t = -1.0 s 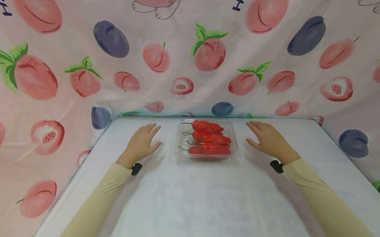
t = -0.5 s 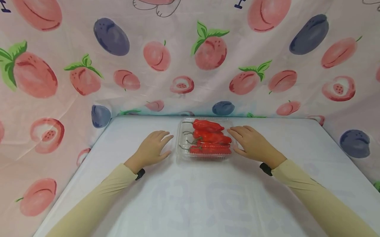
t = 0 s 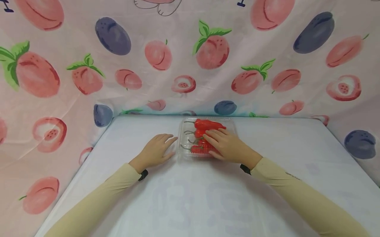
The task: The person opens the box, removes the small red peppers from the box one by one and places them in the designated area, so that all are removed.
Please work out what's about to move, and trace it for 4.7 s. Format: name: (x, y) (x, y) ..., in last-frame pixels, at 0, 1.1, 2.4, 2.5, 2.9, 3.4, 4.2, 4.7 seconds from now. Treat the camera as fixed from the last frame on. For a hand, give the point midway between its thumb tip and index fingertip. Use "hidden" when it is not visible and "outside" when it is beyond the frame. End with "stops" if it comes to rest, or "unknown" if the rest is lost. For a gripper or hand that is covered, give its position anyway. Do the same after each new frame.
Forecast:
right hand: (208, 144) (187, 147) (183, 147) stops

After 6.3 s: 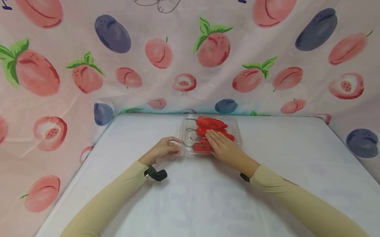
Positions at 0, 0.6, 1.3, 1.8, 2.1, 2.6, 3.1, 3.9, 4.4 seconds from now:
right hand: (210, 144) (223, 143) (233, 143) (234, 145) (231, 143) (232, 144) (232, 144) (227, 140) (227, 143)

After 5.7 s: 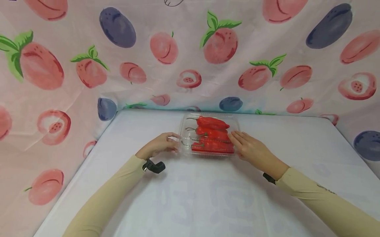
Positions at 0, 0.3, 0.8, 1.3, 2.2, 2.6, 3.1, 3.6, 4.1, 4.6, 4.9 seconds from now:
clear plastic clamshell box: (210, 135) (211, 135) (210, 134) (211, 134) (212, 137) (213, 138) (213, 140) (213, 140) (212, 142) (212, 145) (212, 147)
left hand: (181, 142) (181, 136) (181, 135) (182, 136) (182, 146) (182, 149) (182, 152) (182, 152) (181, 154) (180, 157) (180, 159)
right hand: (234, 143) (234, 143) (235, 133) (239, 119) (241, 103) (241, 103) (241, 105) (243, 107) (240, 112) (238, 117) (237, 120)

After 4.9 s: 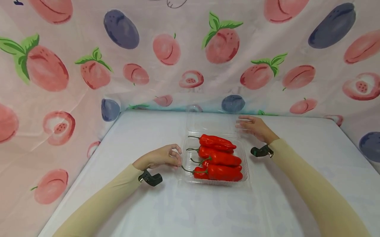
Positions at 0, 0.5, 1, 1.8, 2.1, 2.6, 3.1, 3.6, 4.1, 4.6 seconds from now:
left hand: (182, 159) (183, 159) (183, 155) (184, 147) stops
right hand: (239, 120) (240, 123) (240, 126) (246, 125) (248, 124) (237, 132) (226, 137) (221, 136) (221, 138) (220, 141)

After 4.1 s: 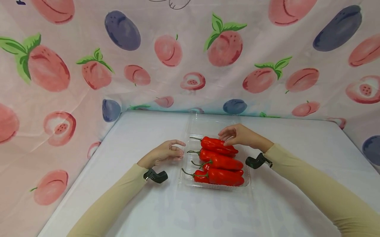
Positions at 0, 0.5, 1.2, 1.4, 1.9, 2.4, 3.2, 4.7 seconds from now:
small red pepper: (218, 145) (219, 145) (218, 146) (217, 146) (217, 147) (219, 144) (228, 132) (261, 131)
right hand: (222, 140) (221, 143) (219, 144) (219, 144) (219, 145) (221, 142) (232, 130) (266, 130)

